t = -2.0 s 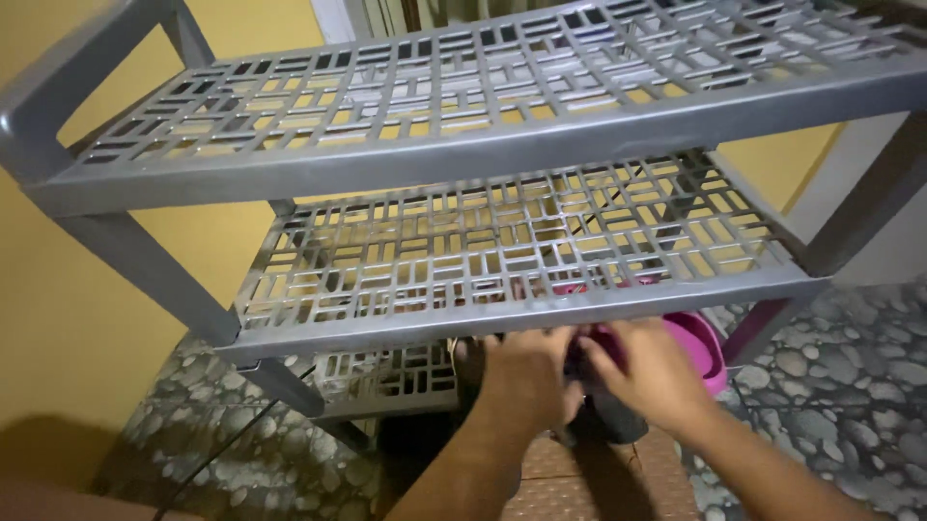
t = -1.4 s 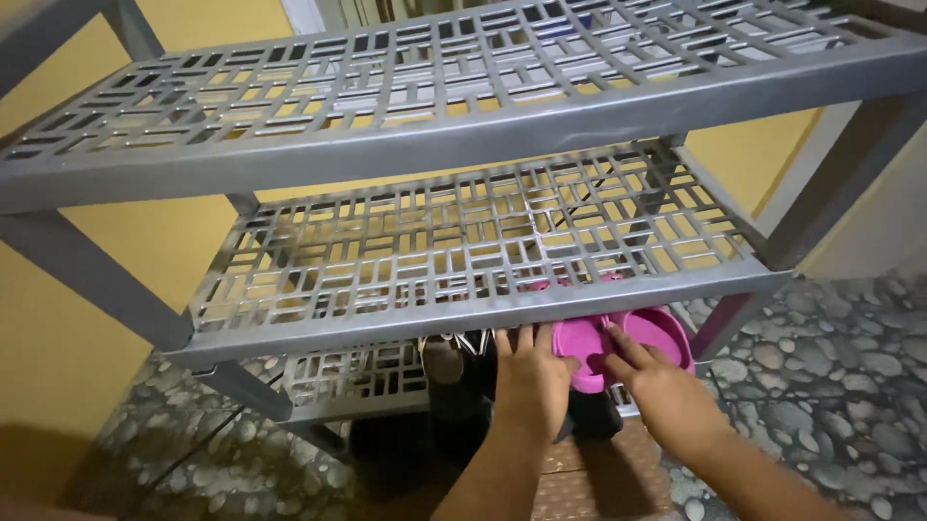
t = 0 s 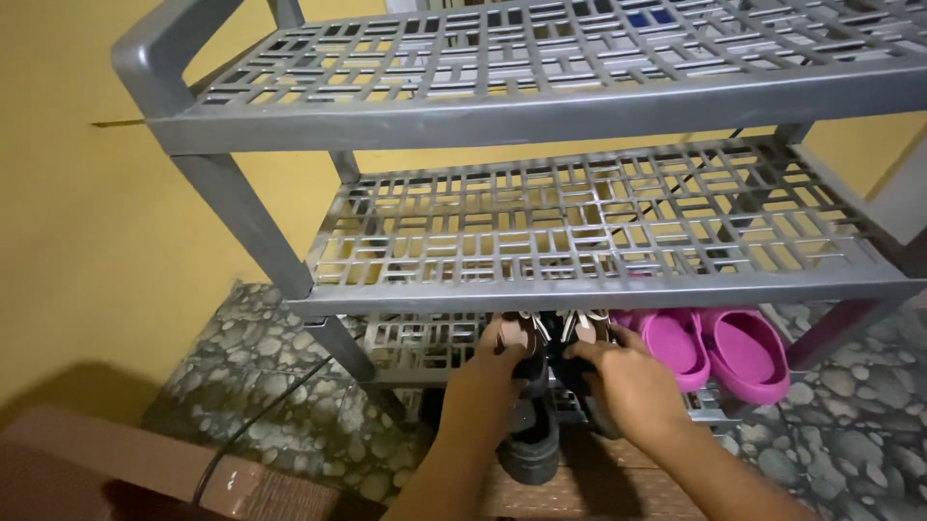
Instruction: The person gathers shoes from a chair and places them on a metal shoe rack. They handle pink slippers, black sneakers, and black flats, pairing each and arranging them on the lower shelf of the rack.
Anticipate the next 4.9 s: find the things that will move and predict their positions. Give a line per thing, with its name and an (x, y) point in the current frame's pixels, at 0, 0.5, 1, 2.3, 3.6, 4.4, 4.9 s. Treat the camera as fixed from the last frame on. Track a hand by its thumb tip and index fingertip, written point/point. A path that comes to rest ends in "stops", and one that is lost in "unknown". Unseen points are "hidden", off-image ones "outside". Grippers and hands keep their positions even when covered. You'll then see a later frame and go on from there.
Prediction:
left hand: (508, 390)/(521, 355) (528, 391)/(526, 367) (524, 383)/(520, 359) (657, 388)/(666, 356) (522, 388)/(522, 357) (567, 388)/(547, 387) unknown
right hand: (600, 375)/(576, 354) (608, 389)/(576, 363) (592, 417)/(572, 373) (725, 385)/(695, 357) (572, 385)/(558, 375) (559, 343)/(528, 329) unknown

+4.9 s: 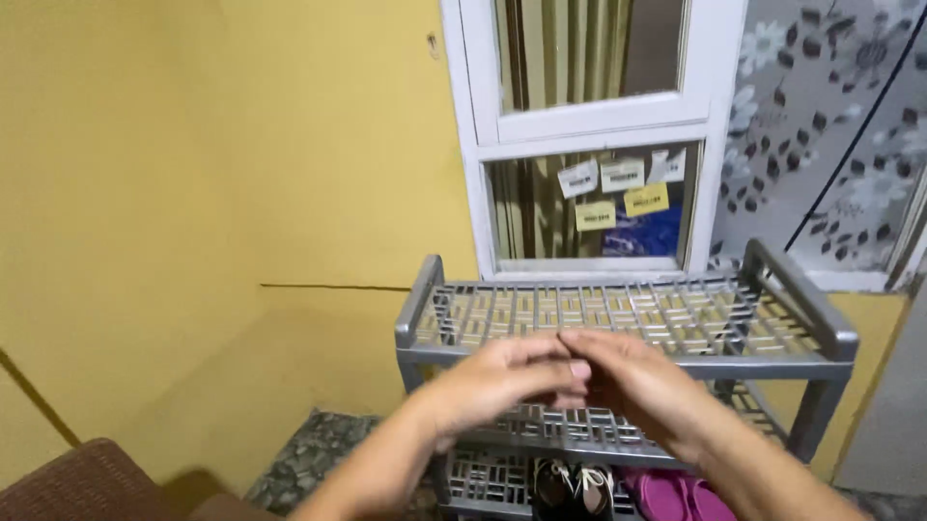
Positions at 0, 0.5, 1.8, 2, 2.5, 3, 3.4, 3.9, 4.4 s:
left hand: (580, 372)/(596, 363) (496, 115)/(530, 161) outside/(148, 72) outside/(138, 72) outside/(55, 169) outside outside outside outside
right hand: (570, 338)/(542, 362) (499, 119)/(452, 144) (133, 29)/(135, 79) (133, 29)/(141, 74) (62, 132)/(57, 158) outside outside outside outside

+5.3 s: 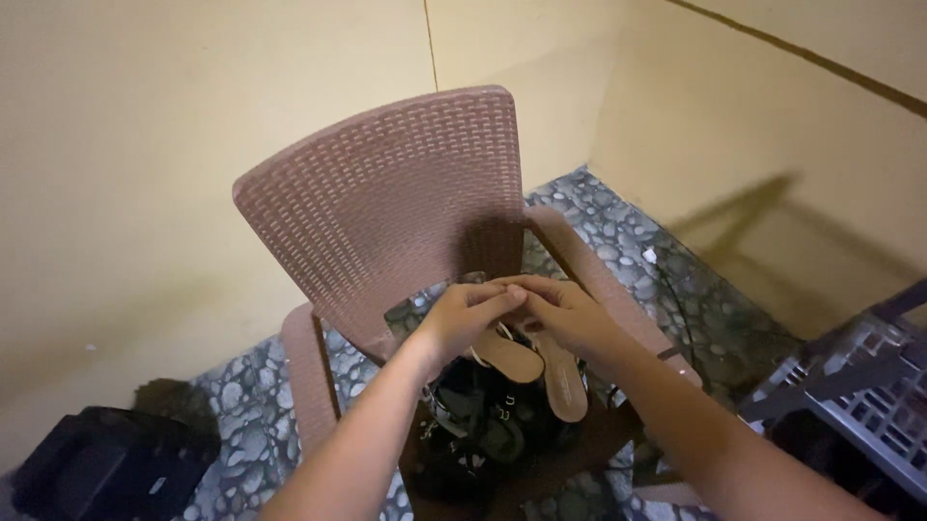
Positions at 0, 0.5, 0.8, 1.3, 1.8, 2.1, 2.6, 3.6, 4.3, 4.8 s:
pointed flat with jeweled buckle: (500, 352) (500, 352) (503, 344) (504, 342) (513, 346) (510, 343) (508, 332) hidden hidden hidden
pointed flat with jeweled buckle: (561, 373) (561, 373) (546, 348) (551, 338) (560, 342) (559, 341) (558, 336) outside hidden hidden
left hand: (524, 300)/(527, 316) (527, 340)/(518, 332) (507, 356)/(487, 322) (530, 357)/(500, 326) (563, 357)/(529, 334) (563, 362)/(527, 341) (548, 362)/(517, 335) (848, 322)/(793, 204) outside outside
right hand: (511, 291)/(493, 286) (522, 335)/(509, 318) (537, 359)/(531, 328) (545, 341)/(538, 348) (557, 379)/(555, 350) (551, 387)/(558, 344) (546, 376)/(569, 334) (832, 310)/(895, 244) outside outside

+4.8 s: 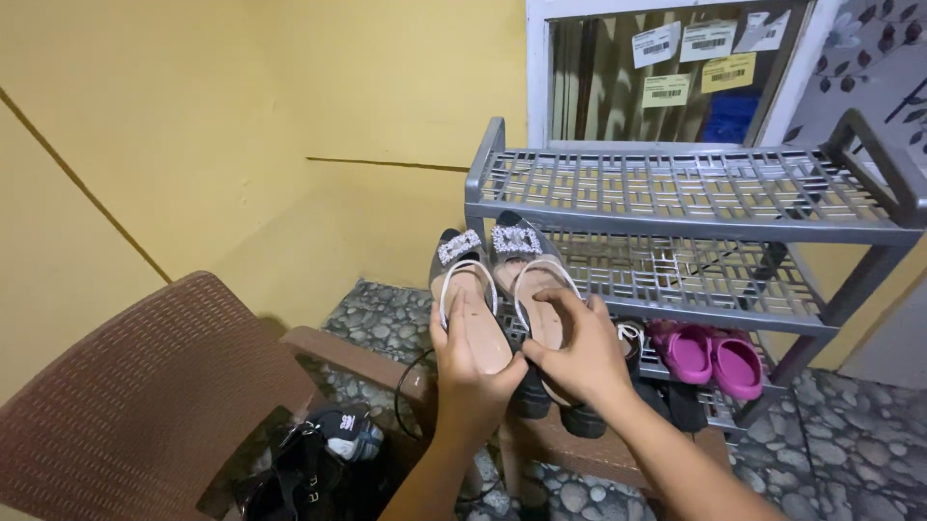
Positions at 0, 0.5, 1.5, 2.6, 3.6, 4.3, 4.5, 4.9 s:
pointed flat with jeweled buckle: (468, 300) (506, 326) (531, 350) (543, 324) (531, 322) (526, 322) (525, 325) (528, 332)
pointed flat with jeweled buckle: (536, 291) (577, 322) (582, 360) (587, 340) (567, 344) stops
left hand: (522, 356)/(461, 295) (547, 387)/(497, 318) (557, 377)/(532, 351) (559, 368)/(550, 325) (547, 358)/(533, 355) (540, 355)/(558, 335) stops
right hand: (532, 349)/(544, 300) (577, 376)/(584, 327) (569, 371)/(582, 359) (572, 358)/(583, 334) (569, 346)/(569, 328) (573, 341)/(568, 331) (570, 337)/(566, 334) (567, 326)/(568, 330)

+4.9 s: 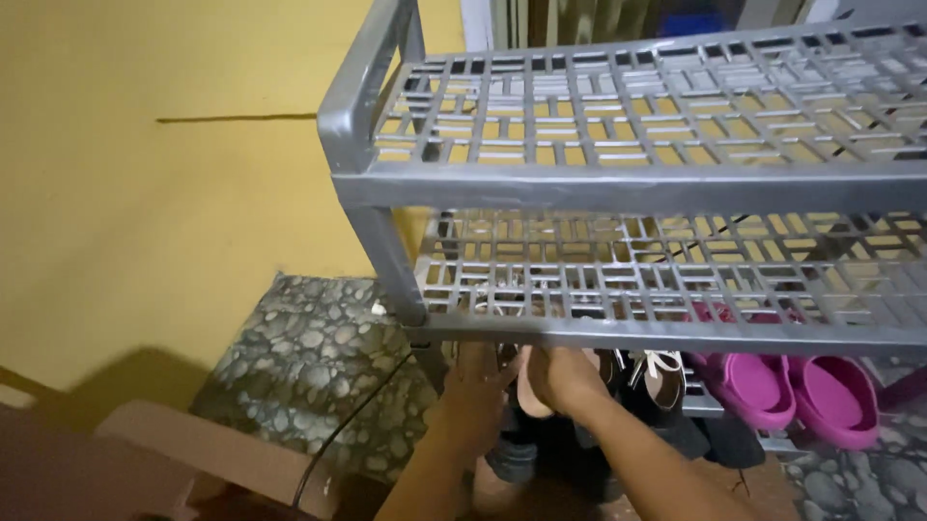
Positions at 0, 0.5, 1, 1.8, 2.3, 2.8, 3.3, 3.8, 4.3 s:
black sneaker with white laces: (658, 389) (658, 389) (658, 389) (658, 389) (658, 389) (658, 389) (655, 372) (662, 368) (666, 368)
pointed flat with jeweled buckle: (478, 359) (472, 356) (462, 349) (466, 350) (466, 350) (468, 346) (475, 355) stops
pointed flat with jeweled buckle: (536, 373) (537, 366) (532, 366) (535, 357) (529, 362) (536, 369) (547, 354) stops
left hand: (499, 398)/(517, 358) (496, 409)/(523, 362) (490, 390)/(509, 364) (481, 398)/(514, 363) (483, 395)/(512, 360) (494, 408)/(512, 339) (612, 416)/(640, 355) (641, 363)/(613, 340) (600, 374)/(613, 353)
right hand: (537, 346)/(538, 348) (533, 361)/(541, 330) (530, 381)/(534, 328) (520, 384)/(519, 354) (522, 415)/(518, 344) (535, 438)/(525, 342) (637, 388)/(639, 338) (650, 411)/(636, 343) (653, 419)/(647, 334)

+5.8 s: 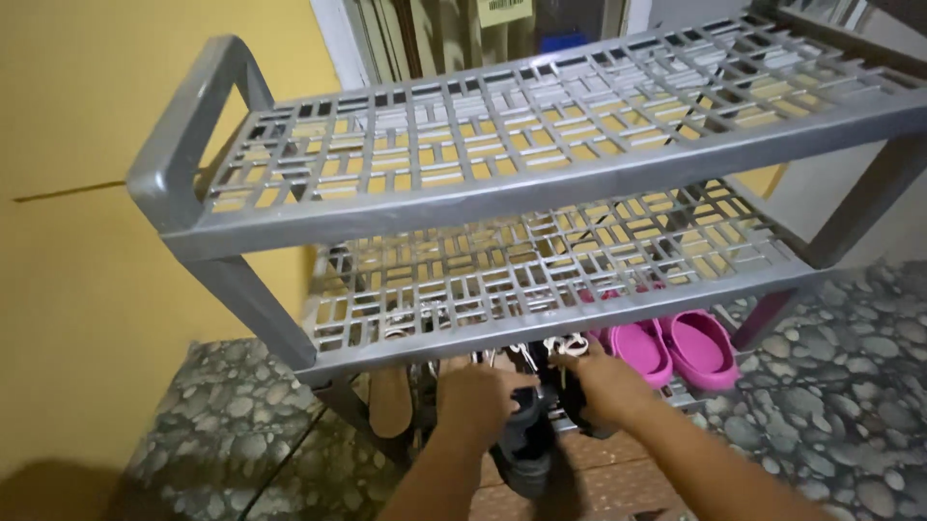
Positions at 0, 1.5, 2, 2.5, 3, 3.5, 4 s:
left hand: (513, 404)/(528, 387) (508, 400)/(526, 372) (506, 398)/(528, 372) (505, 403)/(530, 376) (505, 408)/(531, 380) (513, 398)/(526, 386) (629, 392)/(607, 310)
right hand: (595, 405)/(554, 361) (559, 407)/(545, 359) (561, 408)/(547, 357) (559, 411)/(547, 361) (562, 411)/(549, 366) (565, 415)/(545, 368) (616, 362)/(619, 297)

